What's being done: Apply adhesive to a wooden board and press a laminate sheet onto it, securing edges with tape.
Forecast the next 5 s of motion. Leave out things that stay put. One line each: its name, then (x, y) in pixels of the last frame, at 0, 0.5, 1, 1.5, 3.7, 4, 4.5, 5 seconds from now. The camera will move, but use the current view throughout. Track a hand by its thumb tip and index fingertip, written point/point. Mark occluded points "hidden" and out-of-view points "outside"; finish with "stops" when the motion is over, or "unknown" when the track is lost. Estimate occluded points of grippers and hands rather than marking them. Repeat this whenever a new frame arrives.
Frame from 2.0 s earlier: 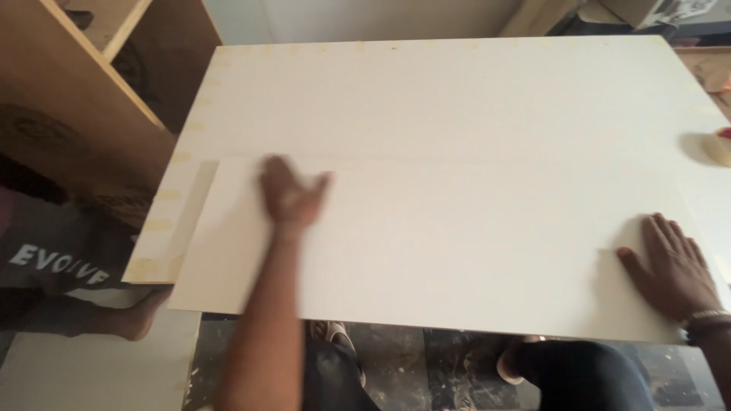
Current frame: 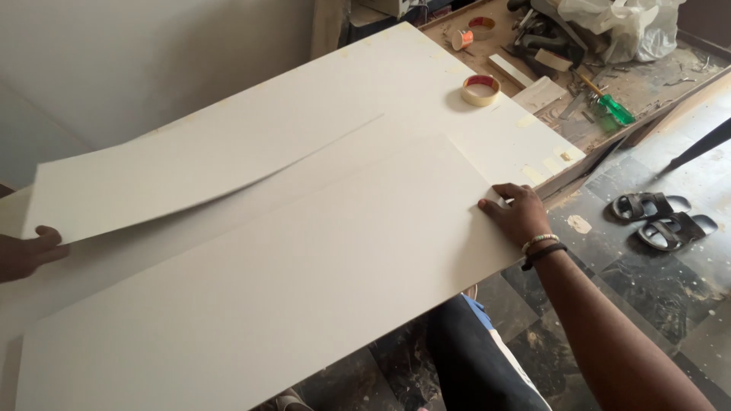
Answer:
white laminated board: (274, 291) (278, 296) (284, 294) (287, 290) (301, 280) stops
roll of masking tape: (481, 90) (481, 90) (481, 90) (481, 90) (481, 90) (481, 90) (481, 90) (460, 102)
left hand: (27, 247)/(54, 235) outside outside outside/(23, 381) (215, 390)/(180, 359) (296, 248)/(262, 224) (213, 292)/(156, 289) (300, 275)/(258, 241)
right hand: (480, 204)/(494, 192) (510, 236)/(524, 218) (516, 237)/(509, 229) (517, 237)/(508, 229) (451, 192)/(462, 170) (328, 256)/(327, 215) (354, 220)/(365, 186) (445, 122)/(460, 98)

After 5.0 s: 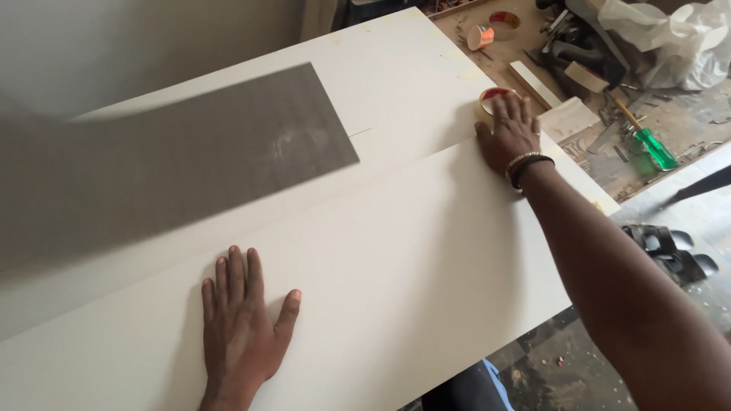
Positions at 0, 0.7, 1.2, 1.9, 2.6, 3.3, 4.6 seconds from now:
roll of masking tape: (497, 103) (487, 330) outside outside outside outside outside
left hand: (295, 294)/(247, 248) (417, 374)/(353, 308) outside outside outside outside outside
right hand: (478, 125)/(498, 98) (516, 340)/(505, 339) outside outside outside outside outside

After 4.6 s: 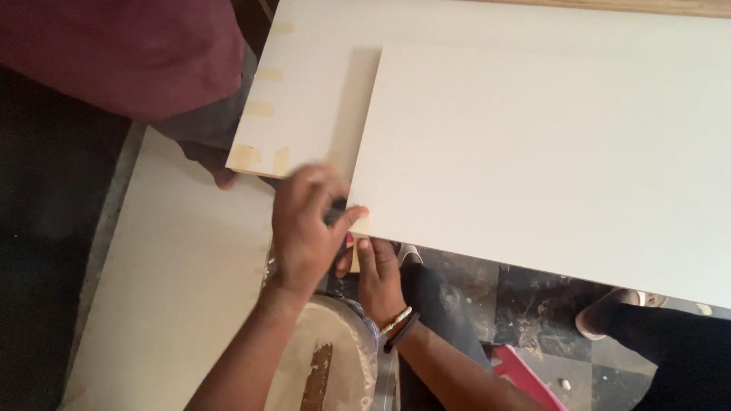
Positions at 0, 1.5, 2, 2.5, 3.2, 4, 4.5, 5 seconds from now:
roll of masking tape: (355, 256) (550, 340) outside outside outside hidden hidden outside
left hand: (367, 212)/(342, 186) (369, 276)/(344, 223) unknown
right hand: (361, 242)/(345, 234) (596, 322)/(566, 308) outside outside outside outside outside outside

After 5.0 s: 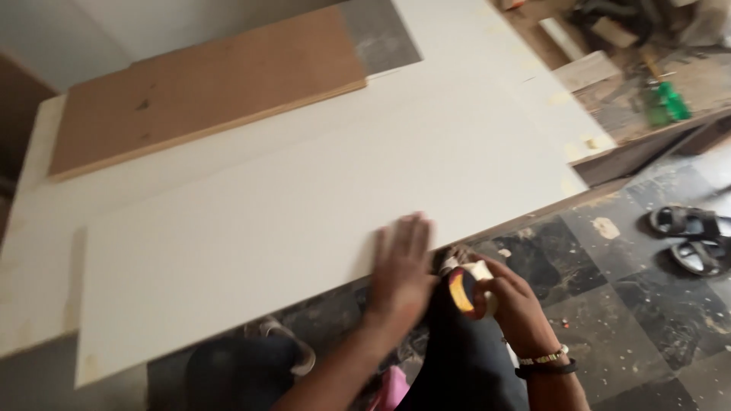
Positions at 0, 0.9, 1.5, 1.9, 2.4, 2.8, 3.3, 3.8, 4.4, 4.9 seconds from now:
roll of masking tape: (469, 290) (355, 319) (353, 314) (352, 310) (400, 309) (416, 303) (417, 280) (413, 296) (302, 323) (192, 349)
left hand: (432, 272)/(429, 219) (344, 264)/(336, 266) (347, 278)/(335, 244) (338, 263)/(344, 241) (330, 293)/(317, 252) (423, 276)/(415, 274) (429, 240)/(406, 213) (424, 254)/(431, 218) (282, 341)/(271, 335) (178, 293)/(169, 293)
right hand: (489, 282)/(472, 259) (353, 293)/(343, 296) (350, 288)/(342, 275) (362, 273)/(355, 285) (398, 320)/(403, 273) (419, 290)/(413, 267) (426, 265)/(417, 260) (424, 259)/(413, 264) (280, 359)/(279, 313) (194, 321)/(189, 327)

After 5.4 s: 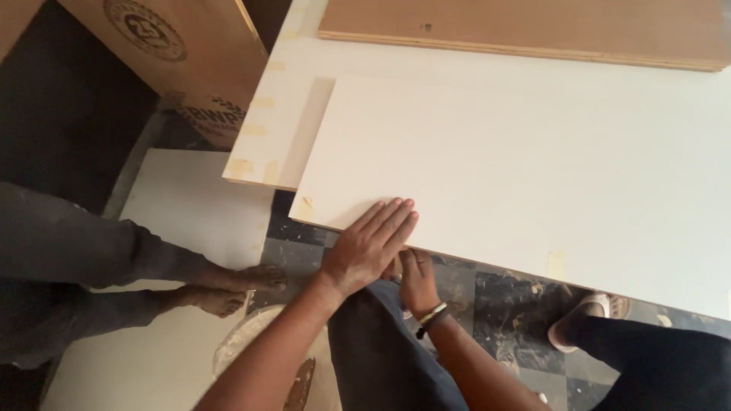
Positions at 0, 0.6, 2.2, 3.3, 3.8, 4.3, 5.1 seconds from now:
white laminated board: (594, 177) (594, 177) (617, 201) (593, 209) (607, 205) (610, 209) (590, 210)
roll of masking tape: (395, 267) (614, 301) hidden hidden hidden hidden hidden
left hand: (400, 236)/(414, 209) (396, 224)/(408, 197) (456, 215)/(456, 230) (449, 233)/(450, 242) (442, 222)/(445, 233) (473, 228)/(474, 231) (474, 227)/(473, 228)
right hand: (404, 243)/(389, 242) (608, 312)/(609, 291) unknown

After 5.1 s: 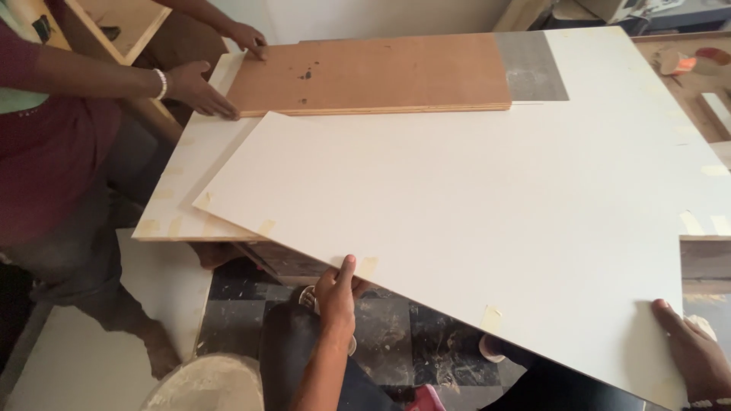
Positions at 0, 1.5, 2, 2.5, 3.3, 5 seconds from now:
white laminated board: (445, 228) (444, 229) (438, 234) (433, 227) (372, 196) (355, 211)
roll of masking tape: hidden hidden hidden hidden (409, 392) (381, 403)
left hand: (349, 257)/(356, 259) (348, 256)/(360, 262) (383, 278)/(388, 288) (390, 265)/(392, 274) (349, 359)/(356, 358) (363, 369)/(369, 342)
right hand: (660, 305)/(645, 322) (669, 324)/(662, 337) unknown

